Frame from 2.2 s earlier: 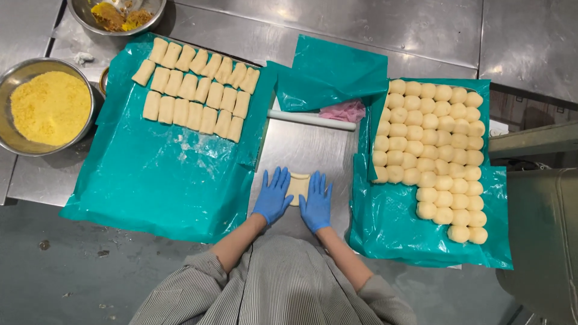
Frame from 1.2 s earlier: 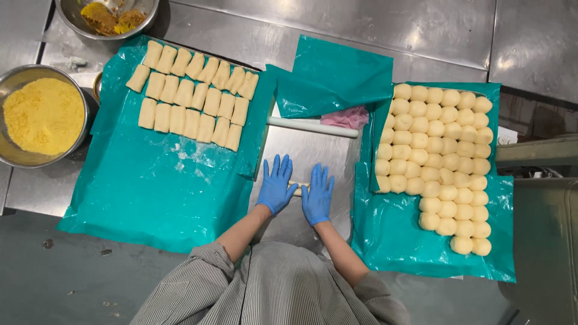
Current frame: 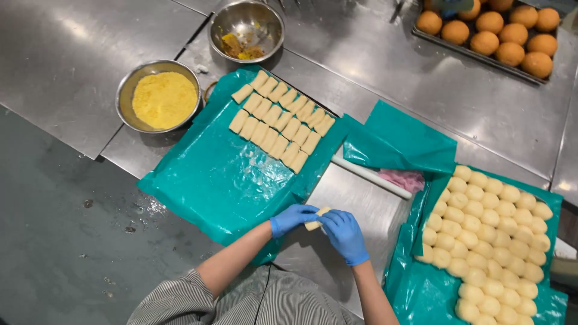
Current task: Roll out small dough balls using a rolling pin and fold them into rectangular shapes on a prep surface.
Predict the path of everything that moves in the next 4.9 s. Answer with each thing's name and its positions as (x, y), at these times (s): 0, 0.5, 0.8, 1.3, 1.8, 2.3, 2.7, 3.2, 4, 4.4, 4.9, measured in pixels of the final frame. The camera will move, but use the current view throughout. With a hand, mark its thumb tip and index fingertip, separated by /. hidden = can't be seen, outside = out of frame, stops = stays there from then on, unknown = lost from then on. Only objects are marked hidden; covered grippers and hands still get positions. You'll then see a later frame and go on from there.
white rolling pin: (371, 177) (371, 177) (371, 177) (371, 177) (371, 177) (371, 177) (371, 177) (371, 177) (360, 209) (347, 228) (359, 189)
dough piece: (317, 218) (239, 119) (235, 114) (230, 105) (221, 106) stops
dough piece: (424, 254) (424, 254) (424, 254) (424, 254) (424, 254) (417, 248) (350, 228) (345, 223) (350, 224) (350, 221) (355, 195)
left hand: (316, 216)/(321, 214) (236, 116)/(232, 110) (233, 110)/(228, 105) (229, 104)/(222, 97) (330, 224)/(335, 215) (331, 235)/(331, 228) (343, 227)/(341, 214) (357, 226)/(358, 208) (346, 210)/(354, 194) (335, 221)/(339, 203) (351, 165)/(348, 144)
right hand: (324, 226)/(322, 216) (326, 216)/(339, 201) (329, 230)/(341, 217) (329, 224)/(339, 212) (431, 262)/(436, 261) (414, 245)/(418, 245) (350, 232)/(357, 222) (385, 207)/(395, 195) (370, 225)/(374, 215) (357, 239)/(372, 225) (374, 181)/(379, 169)

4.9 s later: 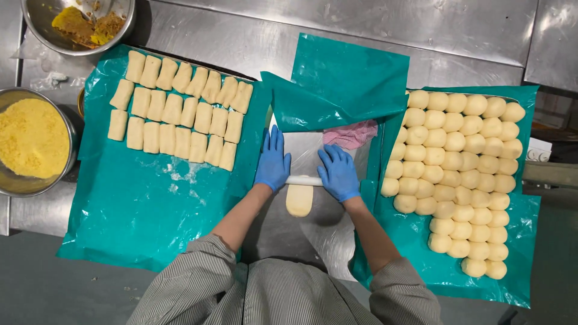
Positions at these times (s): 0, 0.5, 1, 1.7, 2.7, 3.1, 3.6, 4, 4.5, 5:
white rolling pin: (306, 181) (308, 201) (303, 213) (314, 229) (355, 220) stops
dough piece: (300, 197) (302, 204) (301, 210) (306, 229) (308, 245) (306, 245) (304, 244) (302, 234) (300, 228) (302, 219)
left hand: (290, 156)/(278, 133) (289, 180)/(282, 157) (290, 197)/(277, 173) (291, 256)/(285, 231) (306, 232)/(310, 209) (303, 236)/(305, 213) (302, 267)/(297, 226) (300, 256)/(291, 219) (300, 233)/(288, 203) (303, 229)/(297, 198)
right hand: (318, 168)/(320, 150) (314, 201)/(314, 190) (316, 204)/(332, 181) (328, 262)/(335, 253) (313, 226)/(317, 205) (311, 233)/(315, 212) (302, 259)/(313, 229) (302, 247)/(317, 222) (306, 229)/(324, 210) (306, 221)/(313, 200)

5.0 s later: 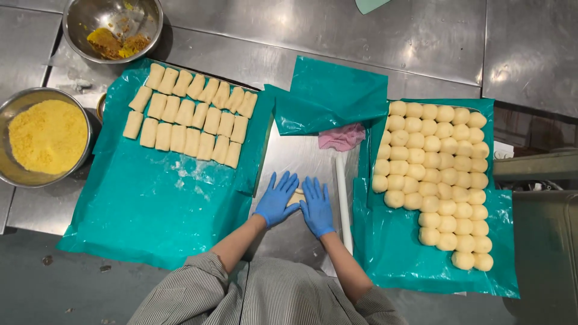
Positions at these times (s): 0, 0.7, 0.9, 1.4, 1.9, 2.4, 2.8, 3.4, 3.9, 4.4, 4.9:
white rolling pin: (343, 205) (343, 205) (343, 205) (343, 205) (343, 205) (343, 205) (343, 205) (343, 205) (343, 205) (347, 211) (313, 211)
dough piece: (297, 197) (298, 213) (300, 215) (255, 196) (234, 170) (231, 164) (227, 182) stops
dough piece: (394, 199) (394, 199) (394, 199) (394, 199) (394, 199) (394, 199) (394, 199) (398, 212) (301, 215) (298, 221) (301, 221)
left hand: (299, 204)/(294, 176) (296, 218)/(294, 208) (297, 226)/(296, 219) (250, 200)/(251, 192) (233, 173)/(225, 167) (249, 171)/(240, 163) (296, 228)/(289, 230) (296, 230)/(289, 232) (300, 212)/(295, 204) (314, 219)/(314, 204) (296, 218)/(305, 198)
right hand: (301, 198)/(307, 179) (296, 218)/(299, 204) (298, 221)/(297, 213) (267, 222)/(268, 201) (303, 232)/(305, 217) (392, 238)/(398, 233) (403, 210)/(395, 205) (391, 206)/(399, 211) (307, 221)/(313, 209) (328, 225)/(341, 212) (326, 226)/(330, 213)

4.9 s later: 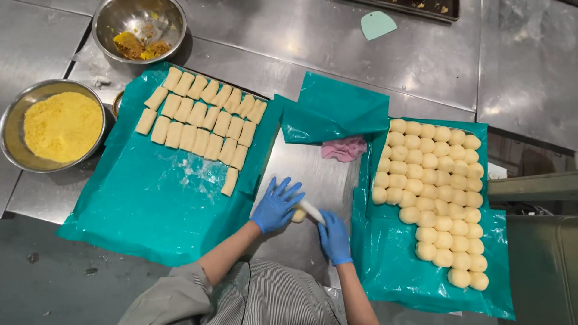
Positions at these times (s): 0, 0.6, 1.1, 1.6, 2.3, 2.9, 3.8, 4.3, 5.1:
white rolling pin: (309, 209) (295, 184) (301, 187) (298, 215) (299, 217) (306, 174) (314, 148) stops
dough piece: (298, 214) (289, 190) (294, 172) (296, 192) (295, 211) (296, 196) (294, 211) (295, 214) (297, 215)
left hand: (294, 211)/(304, 192) (286, 154)/(279, 130) (290, 150)/(287, 131) (284, 190)/(276, 168) (281, 218)/(279, 197) (293, 169)/(297, 160) (296, 197)/(298, 180) (289, 225)/(289, 204) (295, 237)/(289, 198)
right hand: (322, 223)/(326, 210) (306, 166)/(318, 147) (311, 167)/(309, 163) (309, 201)/(324, 181) (308, 220)/(317, 202) (315, 168)/(314, 158) (299, 196)/(302, 180) (300, 219)/(304, 202) (296, 229)/(314, 204)

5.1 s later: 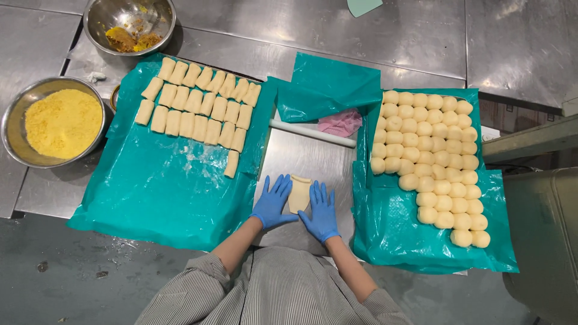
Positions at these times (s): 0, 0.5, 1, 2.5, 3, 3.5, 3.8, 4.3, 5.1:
dough piece: (299, 194) (297, 190) (297, 189) (285, 205) (262, 197) (217, 159) (219, 162) (221, 163) (228, 158)
left hand: (298, 216)/(289, 180) (296, 209)/(292, 178) (297, 190)/(288, 165) (285, 196)/(288, 190) (264, 200)/(260, 190) (219, 163)/(211, 155) (221, 163)/(211, 157) (224, 167)/(210, 159) (296, 218)/(290, 219)
right hand: (299, 209)/(314, 184) (296, 207)/(310, 182) (301, 189)/(317, 169) (292, 206)/(289, 203) (268, 196)/(270, 184) (296, 203)/(298, 191) (306, 207)/(305, 196) (302, 209)/(302, 201) (352, 182)/(365, 175)

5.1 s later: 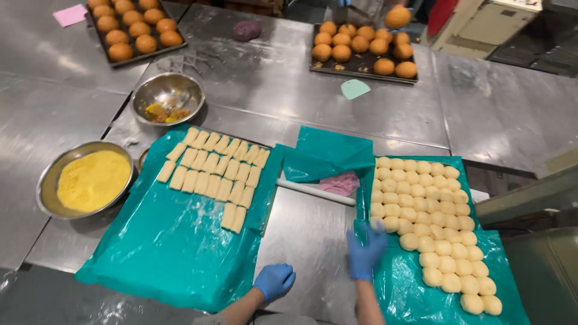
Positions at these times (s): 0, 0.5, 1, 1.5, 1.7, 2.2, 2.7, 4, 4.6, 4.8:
white rolling pin: (316, 191) (316, 191) (316, 191) (316, 191) (316, 191) (316, 191) (316, 191) (312, 192) (311, 205) (311, 215)
dough piece: (409, 241) (409, 241) (409, 241) (409, 241) (409, 241) (409, 241) (402, 230) (300, 245) (301, 237) (303, 233)
left hand: (295, 271)/(288, 273) (295, 273)/(288, 275) (297, 265)/(290, 268) (298, 264)/(291, 264) (297, 265)/(290, 266) (296, 263)/(288, 265) (294, 263)/(287, 266) (316, 237)/(315, 223) (314, 233)/(314, 218) (299, 220)/(300, 207)
right hand: (348, 233)/(360, 225) (320, 202)/(327, 192) (390, 164)/(395, 169) (326, 212)/(334, 198) (370, 181)/(367, 169) (326, 233)/(323, 235) (415, 233)/(411, 232) (327, 193)/(331, 179) (326, 212)/(329, 201) (326, 225)/(329, 216)

